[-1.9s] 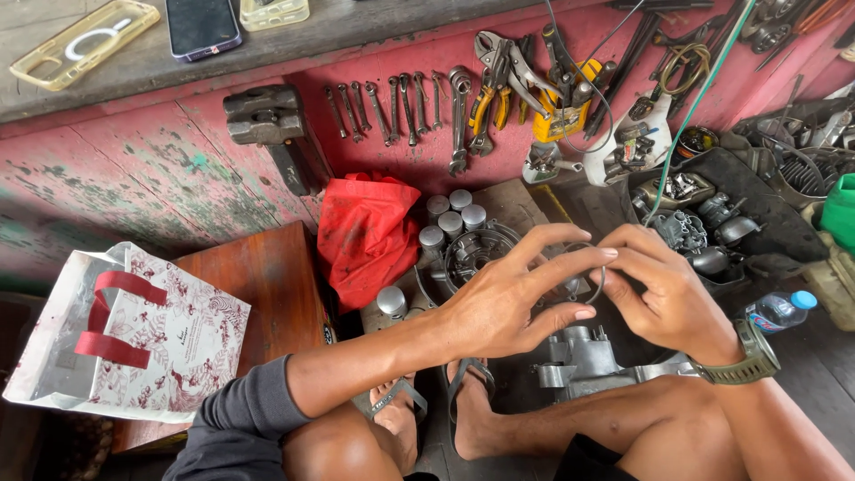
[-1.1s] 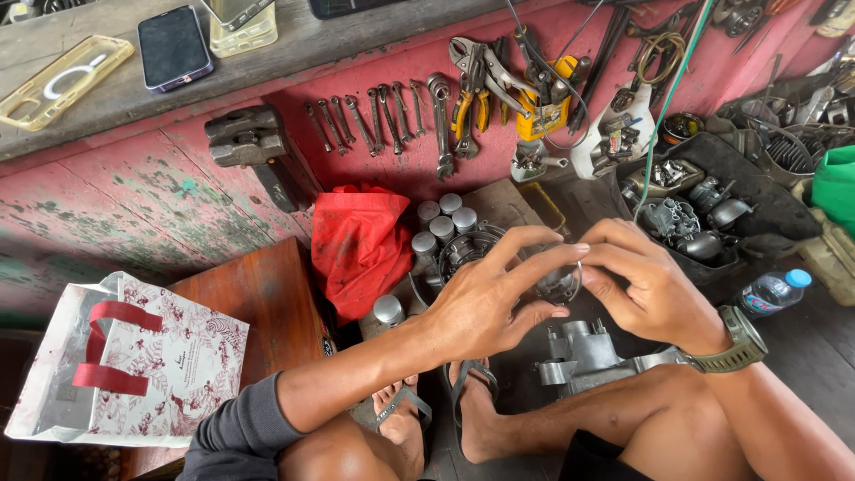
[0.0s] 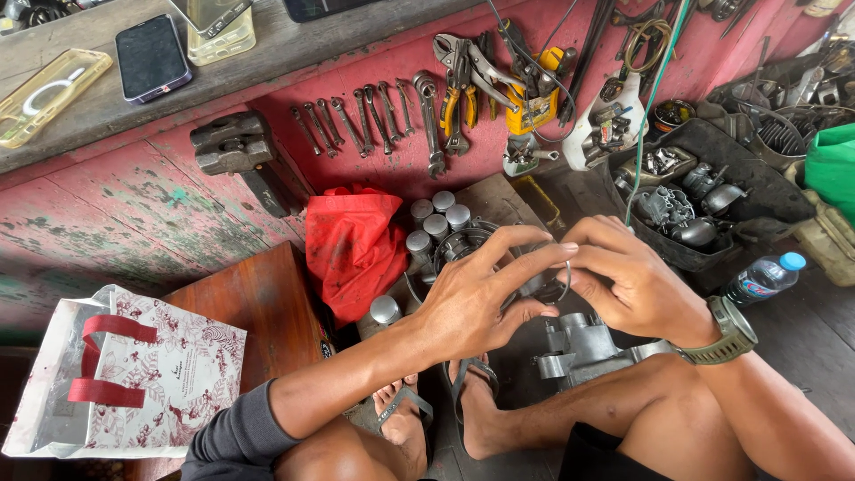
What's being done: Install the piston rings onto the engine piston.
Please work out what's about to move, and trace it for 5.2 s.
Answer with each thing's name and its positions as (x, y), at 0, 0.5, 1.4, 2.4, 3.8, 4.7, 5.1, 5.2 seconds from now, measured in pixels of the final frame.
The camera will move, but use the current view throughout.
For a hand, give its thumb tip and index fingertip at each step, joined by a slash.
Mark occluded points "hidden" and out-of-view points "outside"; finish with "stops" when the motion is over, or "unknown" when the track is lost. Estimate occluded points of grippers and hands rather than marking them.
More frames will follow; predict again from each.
right hand: (565, 269)/(560, 268) (571, 258)/(562, 249) (576, 250)/(562, 251) (575, 249)/(565, 244) (563, 260)/(559, 244) (575, 266)/(568, 254) (563, 267)/(557, 256) (562, 268)/(556, 257)

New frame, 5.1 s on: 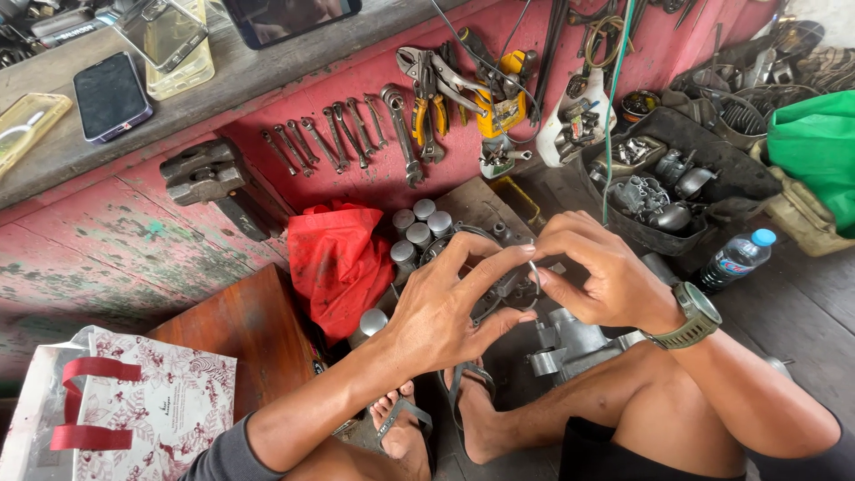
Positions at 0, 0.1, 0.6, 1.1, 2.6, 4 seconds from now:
flat dark metal file: hidden hidden hidden hidden (531, 238) (512, 261)
left hand: (525, 311)/(530, 247) (523, 307)/(529, 246) (525, 306)/(529, 247) (527, 308)/(531, 247) (528, 302)/(508, 232) (526, 309)/(511, 231)
right hand: (535, 271)/(528, 261) (533, 272)/(526, 262) (533, 270)/(527, 263) (536, 258)/(531, 250) (545, 243)/(539, 231) (527, 268)/(528, 255)

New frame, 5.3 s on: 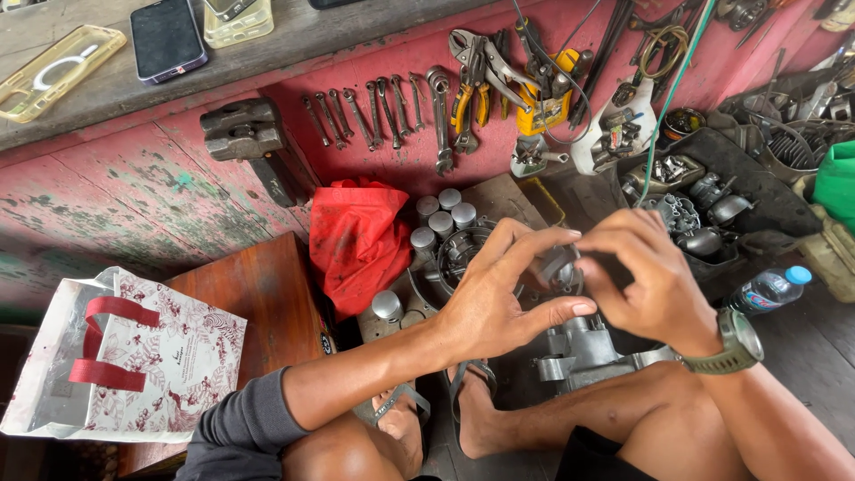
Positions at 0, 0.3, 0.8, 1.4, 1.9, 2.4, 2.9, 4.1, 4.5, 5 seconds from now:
flat dark metal file: (558, 259) (557, 259) (576, 248) (583, 243) (583, 240) (560, 260) (593, 231) (603, 227) (608, 231) (609, 224)
left hand: (583, 310)/(574, 234) (581, 311)/(570, 233) (578, 306)/(565, 236) (575, 300)/(562, 238) (578, 298)/(562, 237) (573, 296)/(559, 236) (579, 301)/(564, 236) (576, 295)/(566, 228) stops
right hand: (583, 260)/(581, 246) (581, 263)/(580, 249) (597, 249)/(594, 237) (593, 245)/(592, 236) (590, 242)/(588, 232) (580, 260)/(577, 250) (607, 231)/(604, 224) (599, 228)/(595, 217) (607, 236)/(601, 222) (602, 230)/(596, 214)

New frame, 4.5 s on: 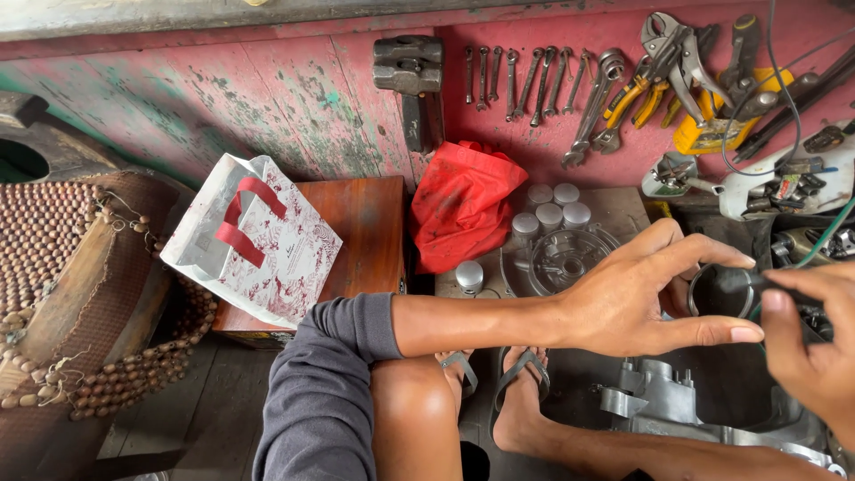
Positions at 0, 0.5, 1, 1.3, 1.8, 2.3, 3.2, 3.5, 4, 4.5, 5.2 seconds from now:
thin metal piston ring: (723, 293) (725, 295) (724, 294) (722, 293) (726, 290) (584, 175) (475, 183) (552, 271) (635, 220) (666, 231) (687, 231)
flat dark metal file: (780, 287) (779, 279) (734, 296) (783, 288) (797, 280) (755, 247) (747, 230) (748, 226) (725, 231) (717, 251) (713, 243)
left hand: (736, 343)/(745, 266) (741, 344)/(748, 270) (741, 344)/(750, 269) (741, 343)/(743, 263) (745, 342)/(750, 263) (615, 215)/(587, 143) (499, 231)/(478, 145) (563, 317)/(549, 234) (647, 256)/(637, 206) (665, 262)/(683, 197) (691, 273)/(712, 201)
right hand: (777, 292)/(775, 274) (767, 283)/(766, 263) (753, 296)/(746, 284) (770, 292)/(780, 272) (781, 283)/(799, 272) (752, 253)/(763, 241) (744, 228)/(756, 222) (749, 230)/(760, 222) (730, 240)/(737, 229) (725, 257)/(727, 243) (705, 248)/(708, 237)

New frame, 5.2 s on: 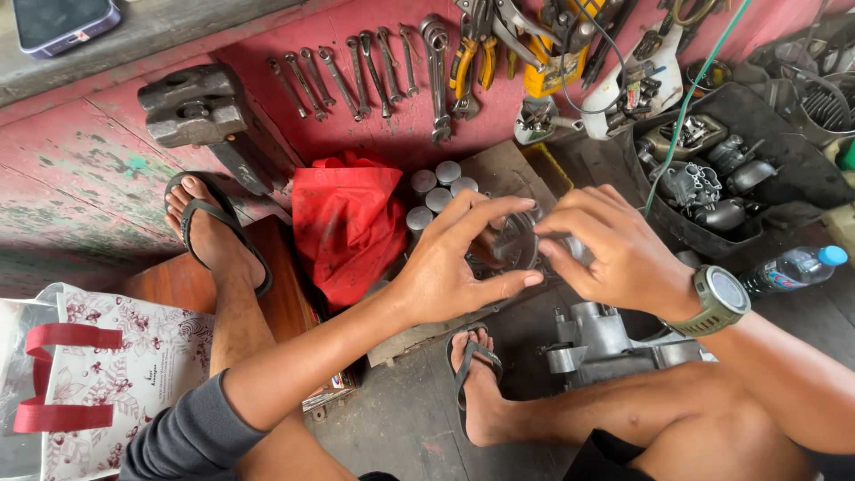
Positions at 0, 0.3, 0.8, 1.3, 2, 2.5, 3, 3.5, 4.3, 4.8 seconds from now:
thin metal piston ring: (517, 240) (522, 238) (526, 252) (531, 254) (535, 259) (534, 263) (540, 260) (538, 246) (544, 254) (547, 258)
flat dark metal file: (548, 237) (539, 240) (542, 246) (541, 251) (545, 241) (543, 248) (545, 242) (546, 239) (542, 242) (541, 255)
left hand: (535, 281)/(528, 204) (539, 282)/(532, 202) (542, 299)/(538, 219) (545, 304)/(543, 221) (547, 307)/(543, 226) (549, 306)/(542, 222) (556, 304)/(549, 214) (549, 288)/(544, 201) (551, 302)/(549, 213) (554, 311)/(550, 221)
right hand: (542, 243)/(542, 231) (546, 244)/(547, 232) (557, 251)/(555, 237) (559, 258)/(559, 242) (559, 254)/(554, 236) (549, 250)/(541, 235) (547, 247)/(543, 232) (547, 242)/(541, 229) (556, 250)/(547, 235) (554, 263)/(544, 245)

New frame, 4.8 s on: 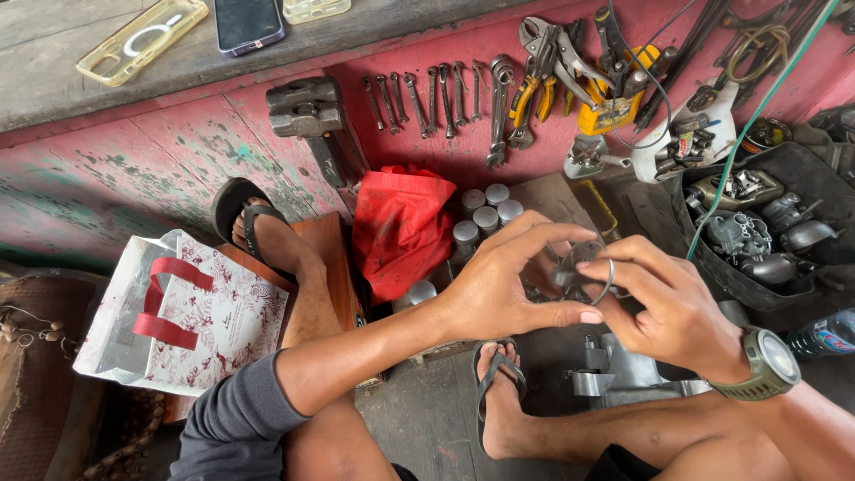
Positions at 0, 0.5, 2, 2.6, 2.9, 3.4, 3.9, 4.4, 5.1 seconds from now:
flat dark metal file: (583, 275) (579, 277) (578, 275) (580, 278) (577, 279) (574, 285) (573, 290) (582, 282) (577, 283)

